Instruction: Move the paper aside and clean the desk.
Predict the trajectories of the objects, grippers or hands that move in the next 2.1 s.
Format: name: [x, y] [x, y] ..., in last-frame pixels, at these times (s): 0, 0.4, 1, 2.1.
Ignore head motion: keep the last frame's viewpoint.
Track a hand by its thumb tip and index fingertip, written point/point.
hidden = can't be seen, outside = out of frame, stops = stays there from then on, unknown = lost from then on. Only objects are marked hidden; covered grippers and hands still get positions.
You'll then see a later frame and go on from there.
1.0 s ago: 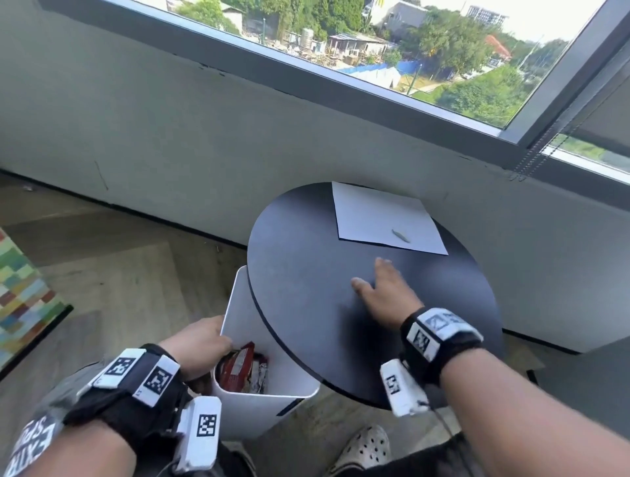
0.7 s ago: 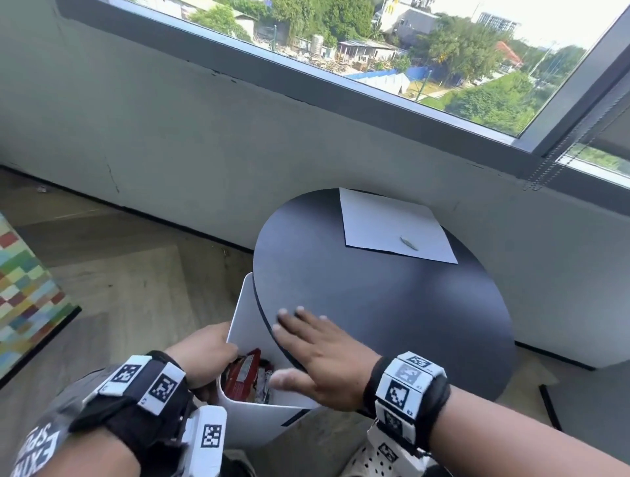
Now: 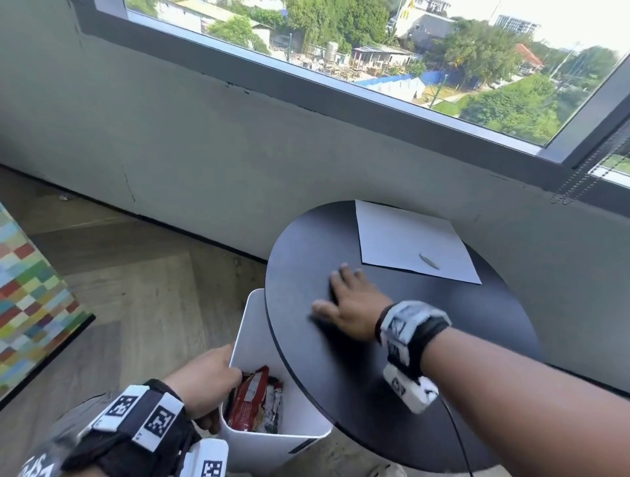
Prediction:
white trash bin: [266, 393] [268, 394] [267, 397] [250, 362]
left hand: [231, 368]/[251, 365] [250, 364]/[254, 372] [242, 371]/[255, 368] [231, 370]/[242, 363]
right hand: [315, 305]/[336, 274] [298, 349]/[306, 299] [286, 400]/[280, 342] [244, 438]/[249, 382]

